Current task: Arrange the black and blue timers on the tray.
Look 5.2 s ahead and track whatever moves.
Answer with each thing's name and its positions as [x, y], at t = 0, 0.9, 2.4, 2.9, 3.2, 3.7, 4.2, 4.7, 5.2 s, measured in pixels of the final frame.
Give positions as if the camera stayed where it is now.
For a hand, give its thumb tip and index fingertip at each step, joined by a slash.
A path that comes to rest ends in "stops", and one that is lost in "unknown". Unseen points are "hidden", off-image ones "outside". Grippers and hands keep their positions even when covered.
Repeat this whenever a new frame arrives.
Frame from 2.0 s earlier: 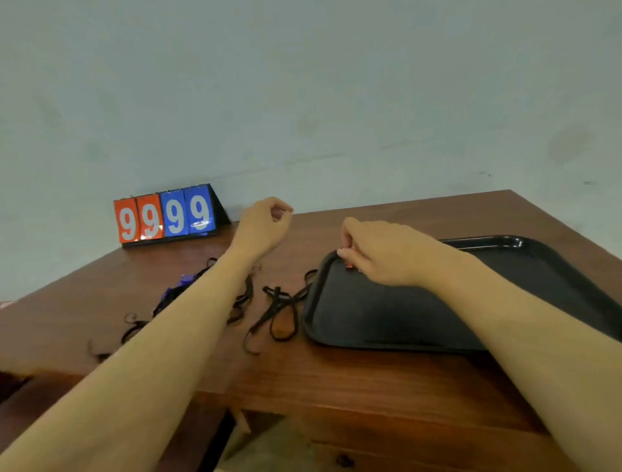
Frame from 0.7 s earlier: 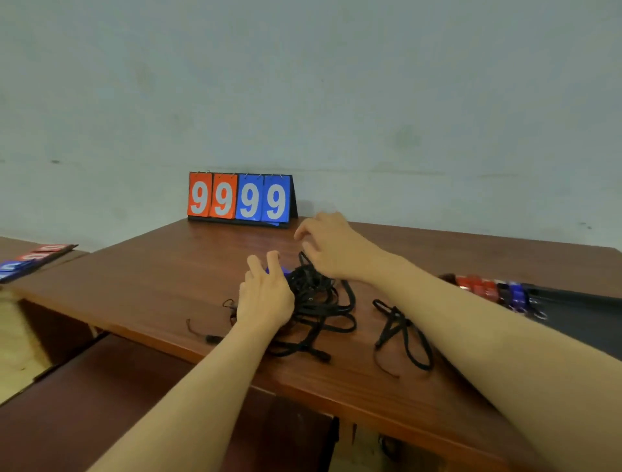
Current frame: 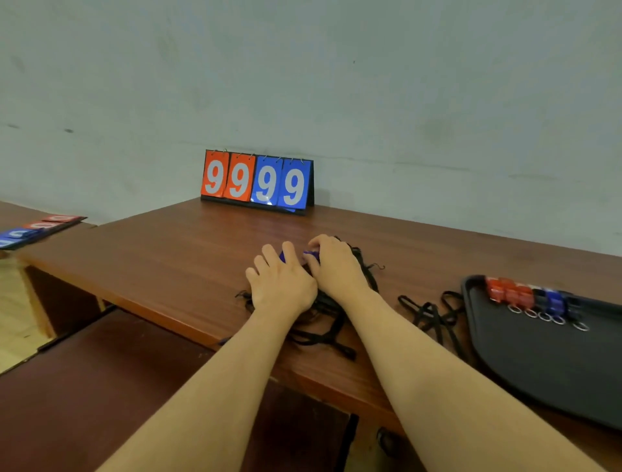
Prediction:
blue whistle with metal ring: [283, 257] [349, 208] [617, 302] outside outside outside [617, 317] [608, 315] [604, 316]
blue whistle with metal ring: [312, 256] [447, 182] outside outside outside outside outside outside outside
left hand: [301, 269]/[287, 249] [351, 220]/[340, 204] [621, 299]/[609, 269] outside outside outside [616, 305]/[621, 296] [617, 303]/[605, 291] [612, 295]/[598, 286]
right hand: [305, 254]/[309, 246] [434, 180]/[423, 183] outside outside outside outside outside outside outside

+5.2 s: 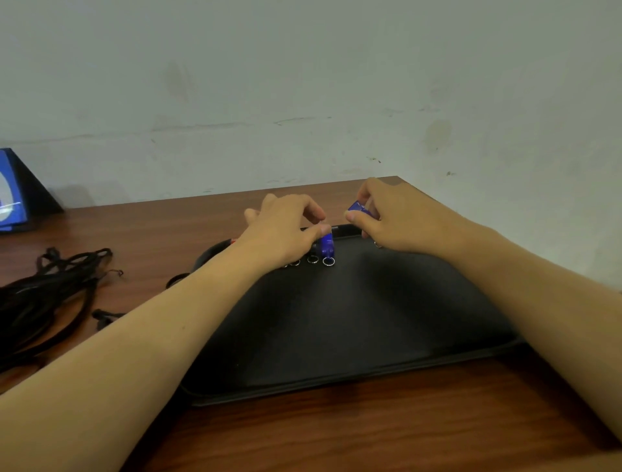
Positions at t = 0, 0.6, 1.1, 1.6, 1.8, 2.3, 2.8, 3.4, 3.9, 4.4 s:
blue whistle with metal ring: [360, 210] [355, 202] [345, 213] [345, 236] [346, 239] [339, 239] [334, 236] [335, 235] [334, 237] [333, 244]
left hand: [331, 219]/[325, 212] [337, 237]/[324, 220] [305, 211]/[317, 203] [296, 210]/[313, 203] [298, 213]/[313, 205] [297, 215]/[313, 207] [290, 221]/[313, 212] [278, 217]/[306, 212] [282, 217]/[310, 212] [273, 212]/[300, 214]
right hand: [344, 213]/[357, 201] [351, 214]/[353, 192] [346, 224]/[344, 208] [338, 234]/[342, 230] [338, 233]/[348, 233] [344, 238]/[339, 227] [340, 241]/[336, 223] [346, 225]/[340, 215] [345, 242]/[326, 222] [330, 221]/[310, 214]

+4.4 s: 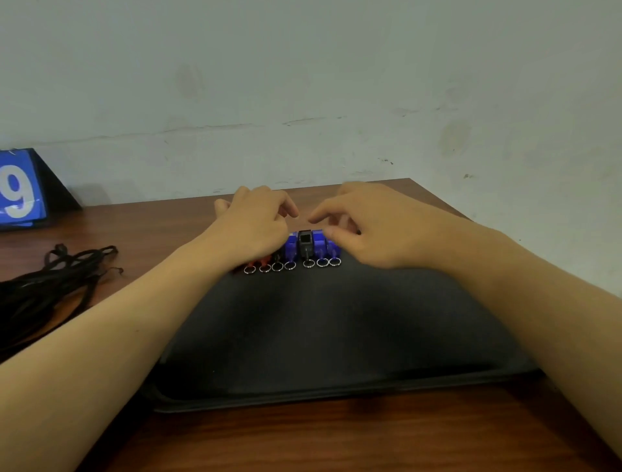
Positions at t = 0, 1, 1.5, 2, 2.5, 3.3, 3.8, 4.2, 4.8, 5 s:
black whistle with metal ring: hidden hidden hidden [37, 287] [99, 247] [271, 215] [282, 225] [296, 215] [350, 221] [354, 224]
black lanyard rope: [65, 333] [65, 333] [65, 333] [65, 333] [65, 333] [65, 333] [65, 333] [65, 333] [65, 333] [31, 356]
left hand: [271, 213]/[299, 216] [93, 214]/[100, 213] outside/[30, 266] [43, 299]/[46, 277] [106, 255]/[103, 231] [279, 226]/[282, 191] [285, 244]/[293, 208] [289, 244]/[298, 211] [168, 271]/[146, 281] [170, 294]/[137, 304]
right hand: [325, 225]/[307, 217] [288, 261]/[249, 229] [285, 278]/[240, 250] [290, 263]/[255, 251] [300, 250]/[270, 242] [309, 222]/[308, 213] [308, 212]/[306, 220] [317, 200]/[319, 209] [354, 205]/[341, 217] [356, 204]/[347, 220]

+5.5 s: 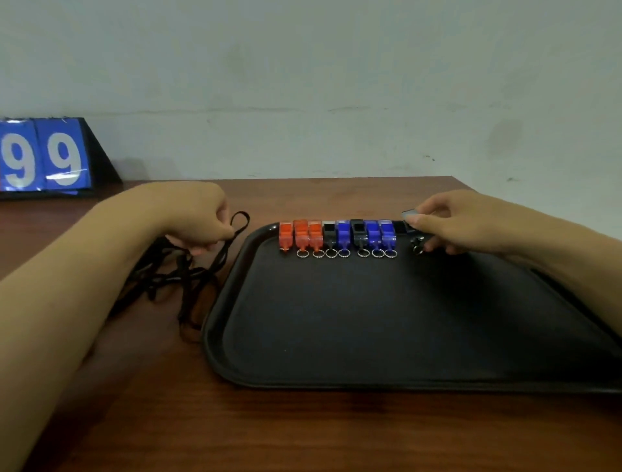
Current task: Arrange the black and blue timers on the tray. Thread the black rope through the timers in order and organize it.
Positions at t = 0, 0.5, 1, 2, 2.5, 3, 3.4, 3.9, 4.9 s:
black whistle with metal ring: [415, 226] [409, 225] [406, 230] stops
black lanyard rope: [199, 272] [186, 295] [209, 251] [237, 222] [270, 206] [343, 210] [363, 192] [325, 176] [350, 187]
left hand: [231, 227]/[216, 241] [190, 305]/[217, 273] [229, 232]/[230, 230] [231, 208]/[222, 212] [284, 188]/[279, 190] [342, 170]/[341, 169] [359, 196]/[362, 188] [319, 167]/[303, 210] [277, 176]/[262, 215]
right hand: [403, 214]/[409, 223] [401, 214]/[408, 221] [399, 217]/[408, 223] [407, 225]/[410, 236] [405, 205]/[407, 202] [370, 225]/[336, 189] [383, 191]/[346, 146] [410, 183]/[387, 152] [453, 180]/[453, 199]

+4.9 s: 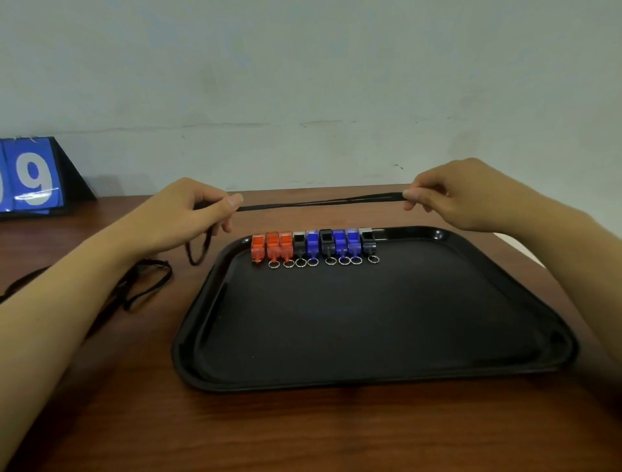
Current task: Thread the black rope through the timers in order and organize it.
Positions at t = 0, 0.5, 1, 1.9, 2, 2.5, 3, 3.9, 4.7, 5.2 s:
black lanyard rope: [311, 202] [330, 214] [337, 245] [345, 263] stops
black lanyard rope: hidden hidden hidden hidden hidden hidden [158, 269] [269, 263] [266, 229] [285, 219]
left hand: [244, 194]/[231, 230] [238, 198]/[218, 234] [238, 234]/[207, 256] [234, 251]/[201, 265] [237, 238]/[205, 261] [192, 270]/[150, 260] [179, 252]/[167, 262] [264, 204]/[301, 204] [291, 223]/[296, 255] [264, 193]/[304, 201]
right hand: [405, 191]/[407, 208] [429, 205]/[438, 206] [446, 229]/[452, 225] [465, 237]/[472, 236] [461, 231]/[470, 231] [405, 220]/[410, 222] [375, 231]/[376, 242] [328, 271]/[289, 242] [356, 211]/[322, 185] [330, 270]/[281, 249]

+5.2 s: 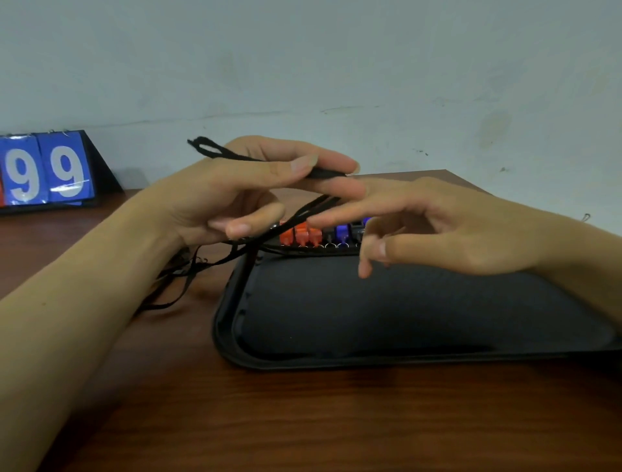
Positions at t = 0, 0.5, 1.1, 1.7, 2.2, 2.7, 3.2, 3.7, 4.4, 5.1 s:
black lanyard rope: [326, 195] [321, 208] [331, 212] [333, 210] [353, 218] [363, 229] [378, 243] stops
black lanyard rope: hidden [227, 276] [227, 276] [227, 276] [227, 276] [227, 276] [227, 276] [221, 287] [353, 246] [347, 204]
left hand: [304, 167]/[346, 175] [281, 173]/[311, 180] [263, 202]/[283, 201] [255, 219]/[267, 219] [251, 213]/[258, 224] [253, 184]/[246, 240] [264, 203]/[235, 239] [302, 275]/[295, 273] [353, 244]/[354, 240] [300, 201]/[278, 229]
right hand: [371, 249]/[320, 227] [381, 244]/[333, 237] [397, 217]/[368, 225] [405, 179]/[388, 201] [435, 202]/[451, 210] [458, 215]/[485, 212] [448, 206]/[467, 200] [393, 222]/[396, 221] [368, 241]/[369, 243] [433, 205]/[456, 210]

